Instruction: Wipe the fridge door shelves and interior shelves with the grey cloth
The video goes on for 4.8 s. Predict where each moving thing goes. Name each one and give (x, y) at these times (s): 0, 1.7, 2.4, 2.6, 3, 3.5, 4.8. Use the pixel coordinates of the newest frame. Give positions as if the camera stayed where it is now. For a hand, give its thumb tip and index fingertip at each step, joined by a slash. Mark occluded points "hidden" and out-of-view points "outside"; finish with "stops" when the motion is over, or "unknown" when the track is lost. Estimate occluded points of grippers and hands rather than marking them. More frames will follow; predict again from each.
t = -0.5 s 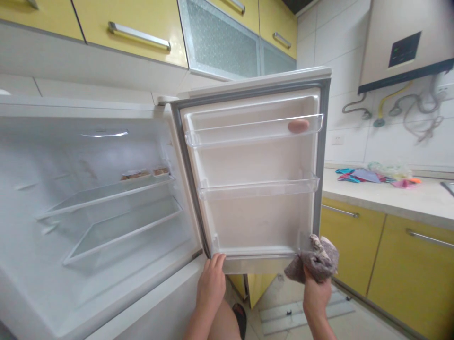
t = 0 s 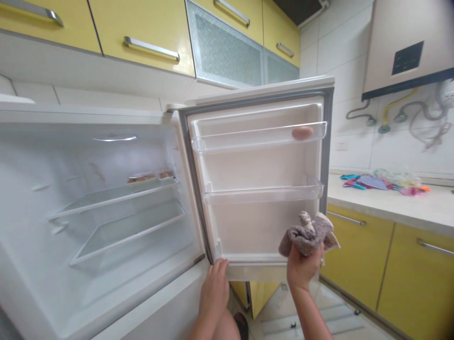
grey cloth with cream pattern: (309, 236) (338, 186) (222, 189) (247, 187) (293, 185) (224, 177) (259, 165)
left hand: (220, 278)/(228, 261) (200, 227)/(199, 209) (215, 211)/(213, 191) (212, 214)/(216, 192) stops
right hand: (295, 240)/(314, 233) (331, 192)/(339, 180) (216, 190)/(220, 184) unknown

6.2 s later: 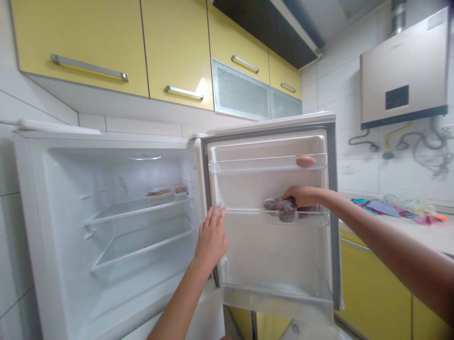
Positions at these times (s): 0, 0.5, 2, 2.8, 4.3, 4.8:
grey cloth with cream pattern: (289, 208) (241, 208) (295, 208) (236, 209) hidden (211, 271)
left hand: (220, 232)/(225, 208) (222, 232)/(227, 208) (220, 229)/(224, 208) (225, 232)/(228, 207) (201, 243)/(202, 237) unknown
right hand: (297, 205)/(286, 209) (247, 205)/(239, 207) (295, 205)/(288, 205) (233, 211)/(232, 207) unknown

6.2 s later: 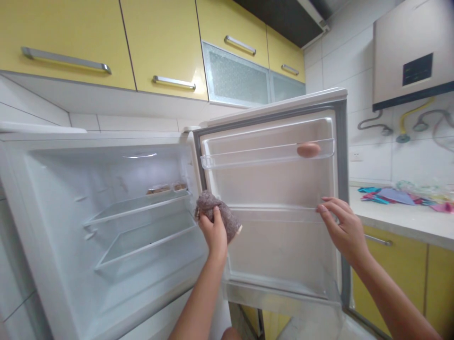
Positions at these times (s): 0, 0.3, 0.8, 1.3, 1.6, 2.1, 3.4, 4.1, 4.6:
grey cloth with cream pattern: (220, 213) (220, 215) (253, 221) (257, 225) (260, 227) (318, 229) (262, 224) (296, 220) (342, 228)
right hand: (320, 209)/(317, 213) (329, 208)/(315, 209) (332, 213)/(316, 209) (335, 216)/(319, 205) (344, 219)/(326, 199) (349, 204)/(329, 190) (259, 222)/(256, 218) (292, 213)/(293, 211) (321, 221)/(334, 218)

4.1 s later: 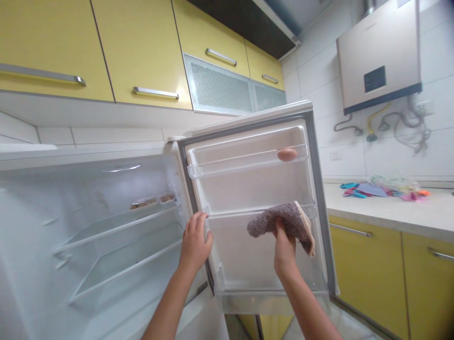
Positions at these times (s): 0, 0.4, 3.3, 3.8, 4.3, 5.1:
grey cloth with cream pattern: (284, 224) (325, 228) (236, 174) (215, 177) (300, 165) (208, 160)
left hand: (206, 231)/(208, 216) (204, 233)/(207, 216) (189, 191)/(198, 166) (190, 191)/(198, 167) (190, 189)/(197, 166) (193, 184)/(190, 164)
right hand: (278, 218)/(280, 215) (305, 223)/(318, 218) (232, 168)/(235, 167) (212, 172)/(217, 171) (289, 161)/(312, 155) (212, 127)/(217, 127)

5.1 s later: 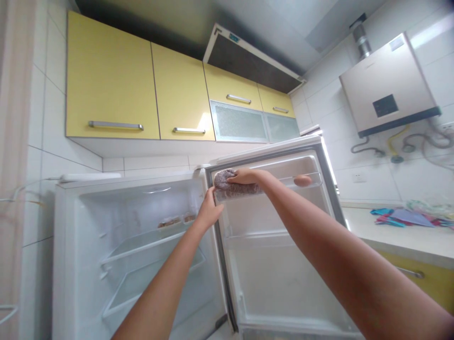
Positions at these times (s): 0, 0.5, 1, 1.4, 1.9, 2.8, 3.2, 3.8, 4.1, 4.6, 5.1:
grey cloth with cream pattern: (234, 184) (244, 186) (243, 189) (239, 184) (255, 182) (284, 179) (242, 186) (260, 177) (297, 169) (261, 179) (241, 185)
left hand: (220, 205)/(218, 187) (237, 188)/(247, 181) (245, 193)/(245, 192) (241, 181)/(239, 182) unknown
right hand: (238, 158)/(241, 157) (295, 163)/(291, 159) (309, 166)/(312, 156) (310, 171)/(304, 175) (312, 172)/(305, 170) (305, 177)/(304, 174) (306, 177)/(305, 175) (305, 177)/(304, 177) (306, 176)/(304, 175) (307, 177)/(305, 175) (316, 180)/(308, 167)

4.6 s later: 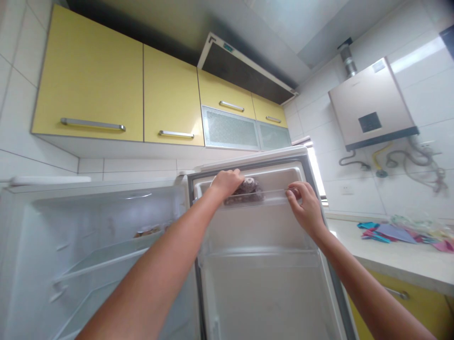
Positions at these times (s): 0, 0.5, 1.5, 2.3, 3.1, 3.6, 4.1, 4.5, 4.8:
grey cloth with cream pattern: (245, 191) (224, 196) (250, 189) (216, 201) (220, 207) (195, 217) (263, 219) (275, 238) (223, 260)
left hand: (237, 183)/(240, 183) (226, 195)/(223, 196) (249, 190)/(241, 183) (233, 212)/(224, 194) (214, 222)/(224, 212) (209, 218)/(200, 209) (258, 215)/(258, 211) (266, 231)/(269, 224) (208, 256)/(215, 246)
right hand: (290, 192)/(288, 190) (299, 196)/(292, 181) (298, 197)/(292, 184) (296, 198)/(294, 180) (297, 194)/(296, 180) (297, 194)/(297, 179) (303, 193)/(297, 180) (300, 200)/(298, 183) (295, 206)/(304, 184)

